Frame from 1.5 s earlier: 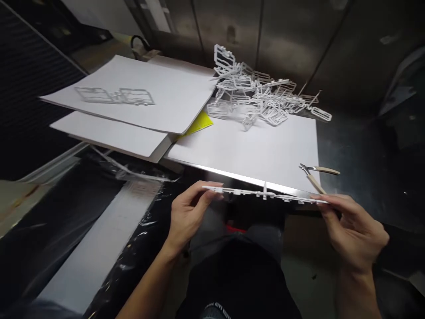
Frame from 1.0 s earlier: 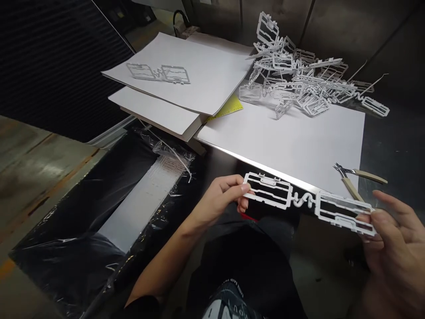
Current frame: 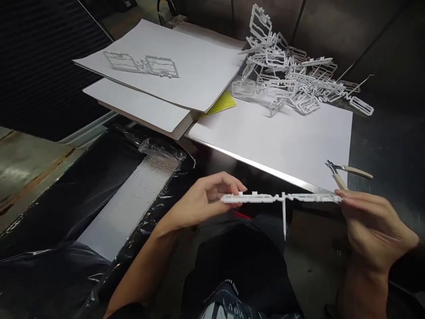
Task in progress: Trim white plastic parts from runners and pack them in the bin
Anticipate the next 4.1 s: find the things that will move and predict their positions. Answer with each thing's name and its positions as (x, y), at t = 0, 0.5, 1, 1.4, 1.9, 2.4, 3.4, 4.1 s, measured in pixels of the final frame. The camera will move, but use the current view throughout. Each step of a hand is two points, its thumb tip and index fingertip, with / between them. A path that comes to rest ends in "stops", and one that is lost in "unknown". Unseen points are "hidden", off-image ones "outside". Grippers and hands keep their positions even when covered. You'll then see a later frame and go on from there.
beige-handled flush cutters: (343, 174) (343, 174) (312, 203) (294, 197) (298, 187) (327, 168) (333, 170) (294, 184)
white plastic frames on a runner: (283, 198) (274, 178) (280, 165) (286, 171) (292, 167) (306, 152) (272, 178) (267, 167)
left hand: (243, 201)/(238, 195) (244, 198)/(240, 175) (243, 191)/(238, 166) (249, 195)/(246, 172) (259, 185)/(259, 163) (253, 156)/(246, 135) (271, 190)/(278, 165) (262, 177)/(266, 152)
right hand: (335, 199)/(345, 196) (335, 189)/(352, 162) (308, 210)/(297, 203) (285, 198)/(276, 192) (288, 184)/(289, 196) (308, 167)/(320, 166) (296, 176)/(304, 173) (284, 182)/(281, 185)

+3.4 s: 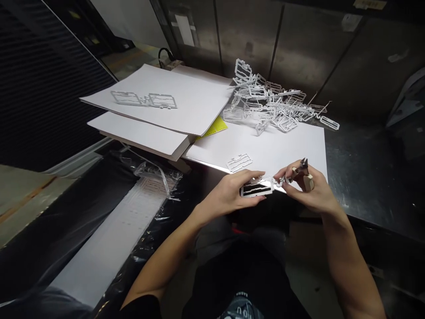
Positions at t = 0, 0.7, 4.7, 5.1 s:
beige-handled flush cutters: (305, 175) (281, 190) (318, 176) (318, 176)
white plastic frames on a runner: (262, 187) (257, 178) (235, 159) (235, 159)
left hand: (263, 198)/(266, 175) (254, 187)/(254, 165) (269, 192)/(277, 173) (274, 188)/(274, 166)
right hand: (281, 182)/(287, 179) (272, 189)/(271, 193) unknown

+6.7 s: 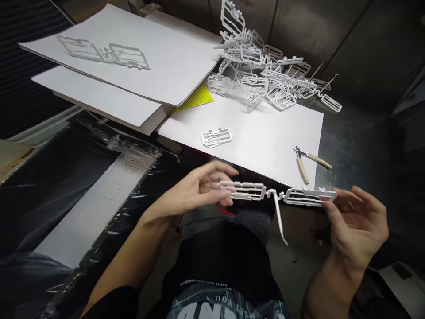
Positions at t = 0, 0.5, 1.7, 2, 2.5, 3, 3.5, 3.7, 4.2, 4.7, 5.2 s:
beige-handled flush cutters: (307, 161) (307, 161) (279, 186) (282, 185) (282, 177) (293, 167) (267, 213) (263, 215) (288, 175) stops
white plastic frames on a runner: (276, 194) (266, 186) (275, 160) (277, 162) (284, 157) (272, 177) (250, 189) (250, 190) (257, 155) (261, 156) (261, 156)
white plastic frame part: hidden hidden hidden hidden (241, 161) (217, 136) (213, 138) stops
left hand: (235, 194)/(237, 178) (239, 213)/(241, 186) (241, 180)/(248, 154) (245, 181)/(253, 155) (241, 169)/(243, 146) (232, 156)/(232, 134) (254, 205)/(265, 189) (257, 210)/(263, 188) (246, 167)/(254, 141) (249, 168)/(259, 142) (250, 169)/(260, 143)
right hand: (321, 203)/(355, 187) (305, 173)/(324, 146) (267, 185)/(264, 180) (270, 184)/(267, 187) (271, 177)/(272, 182) (279, 169)/(288, 167) (274, 195)/(262, 198) (273, 202)/(261, 202) (276, 173)/(275, 171) (275, 170)/(273, 167) (275, 172)/(274, 167)

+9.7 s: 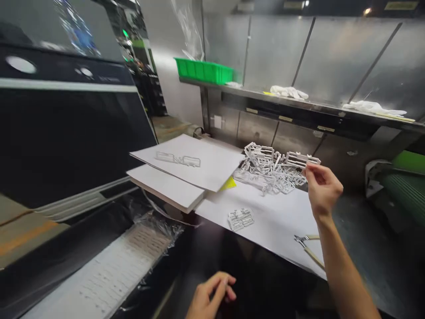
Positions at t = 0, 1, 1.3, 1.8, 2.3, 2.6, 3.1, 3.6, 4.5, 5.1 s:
beige-handled flush cutters: (309, 246) (309, 246) (309, 246) (309, 246) (309, 246) (309, 246) (309, 246) (309, 246) (296, 257) (299, 259)
white plastic frames on a runner: (284, 158) (288, 211) (282, 255) (281, 262) (277, 260) (276, 265) (285, 278) (290, 289) (284, 229) (290, 234)
left hand: (230, 270)/(237, 277) (235, 260)/(233, 238) (230, 254)/(231, 236) (239, 247)/(239, 242) (234, 254)/(232, 251) (234, 270)/(235, 248) (237, 280)/(245, 266) outside/(257, 293) (255, 234)/(257, 239) (262, 238)/(263, 243)
right hand: (304, 168)/(304, 165) (321, 230)/(330, 238) (324, 274)/(339, 288) (335, 284)/(324, 260) (322, 282)/(325, 267) (325, 285)/(332, 281) (323, 280)/(336, 268) (324, 271)/(328, 255) (293, 261)/(286, 263) (294, 261)/(287, 267)

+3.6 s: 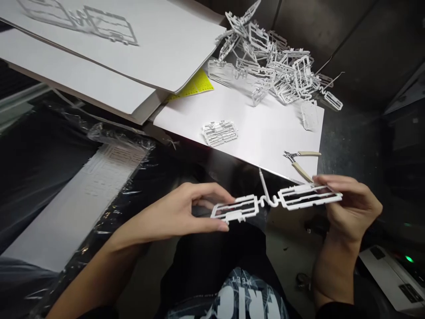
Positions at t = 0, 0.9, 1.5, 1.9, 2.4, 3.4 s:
beige-handled flush cutters: (299, 162) (286, 174) (288, 176) (289, 175) (289, 169) (266, 133)
white plastic frames on a runner: (271, 201) (276, 143) (285, 149) (288, 151) (286, 149) (274, 124)
left hand: (230, 225)/(234, 202) (228, 148)/(236, 155) (241, 153)/(244, 159) (245, 153)/(248, 158) (255, 173)/(257, 148) (231, 148)/(228, 125)
right hand: (314, 187)/(328, 173) (280, 178)/(271, 178) (281, 179)/(271, 182) (283, 177)/(271, 180) (282, 170)/(279, 181) (262, 138)/(264, 138)

